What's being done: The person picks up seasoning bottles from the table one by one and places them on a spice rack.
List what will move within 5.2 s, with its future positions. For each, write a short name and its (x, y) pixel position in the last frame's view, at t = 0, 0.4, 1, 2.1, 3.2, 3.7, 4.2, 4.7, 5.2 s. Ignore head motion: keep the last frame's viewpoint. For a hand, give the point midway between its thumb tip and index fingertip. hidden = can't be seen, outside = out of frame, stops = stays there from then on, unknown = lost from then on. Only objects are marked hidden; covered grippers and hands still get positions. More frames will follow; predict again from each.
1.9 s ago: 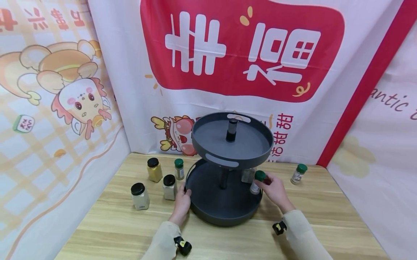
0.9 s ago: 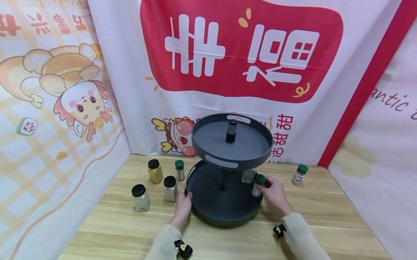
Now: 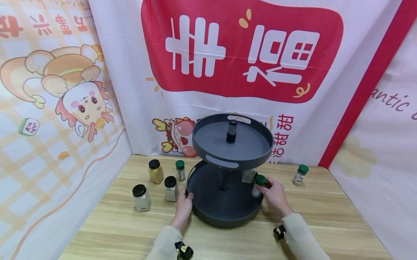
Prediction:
green-capped spice bottle: (258, 187) (259, 186) (259, 185) (256, 178) stops
right hand: (253, 181) (254, 180) (254, 178) (272, 183) (289, 182) (297, 182) (300, 177) (301, 172) (298, 171)

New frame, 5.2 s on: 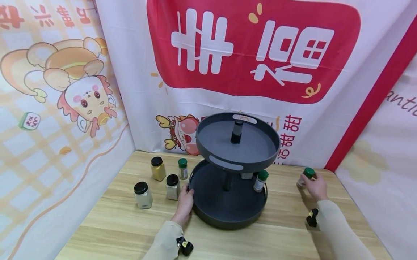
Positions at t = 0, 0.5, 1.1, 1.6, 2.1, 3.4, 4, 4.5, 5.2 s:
green-capped spice bottle: (306, 178) (302, 180) (287, 180) (279, 180) (272, 183) (262, 191) stops
right hand: (303, 174) (297, 175) (283, 176) (274, 176) (266, 179) (257, 188) (256, 190) (257, 188) (258, 184)

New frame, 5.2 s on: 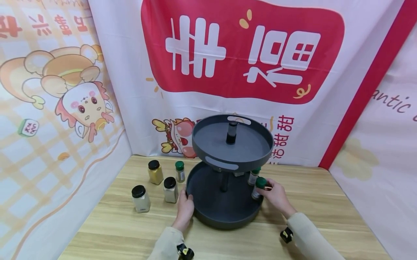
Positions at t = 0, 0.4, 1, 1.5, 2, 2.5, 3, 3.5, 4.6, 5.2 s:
left hand: (185, 189) (185, 190) (185, 191) (181, 194) (174, 195) (164, 191) (166, 188) (168, 186) (170, 185) (170, 183)
right hand: (255, 184) (255, 184) (257, 182) (262, 177) (267, 167) (274, 154) (272, 140) (267, 133) stops

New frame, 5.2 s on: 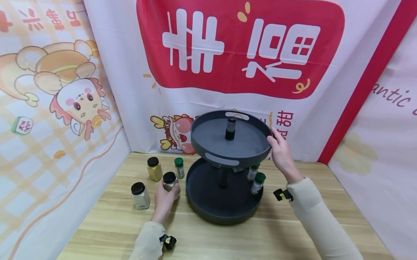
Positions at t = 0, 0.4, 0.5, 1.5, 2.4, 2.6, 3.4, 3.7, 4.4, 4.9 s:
black-lidded square jar of pale seasoning: (171, 184) (167, 175) (167, 172) (167, 133) (179, 114) (179, 111) (199, 113) (201, 118) (202, 123) (200, 123)
left hand: (169, 180) (166, 170) (166, 167) (167, 127) (179, 108) (180, 106) (199, 107) (202, 114) (204, 119) (202, 119)

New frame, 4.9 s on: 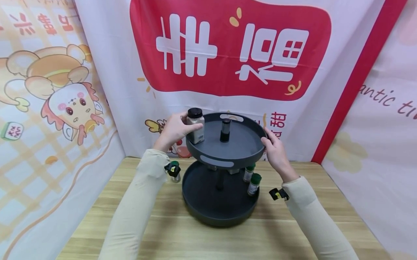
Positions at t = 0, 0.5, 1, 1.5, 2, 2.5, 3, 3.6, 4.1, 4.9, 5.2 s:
left hand: (197, 122) (194, 120) (177, 131) (171, 154) (163, 165) (149, 171) (140, 183) (136, 194) stops

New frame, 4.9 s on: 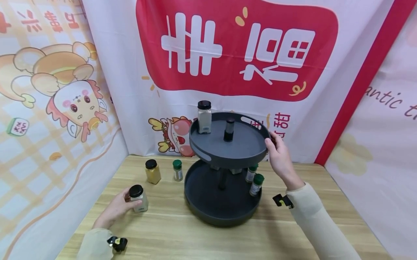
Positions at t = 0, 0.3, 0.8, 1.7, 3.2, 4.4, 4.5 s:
black-lidded square jar of white seasoning: (138, 199) (138, 199) (139, 196) (143, 172) (175, 124) (195, 115) (197, 116)
left hand: (138, 194) (138, 193) (137, 189) (141, 165) (175, 118) (194, 110) (196, 111)

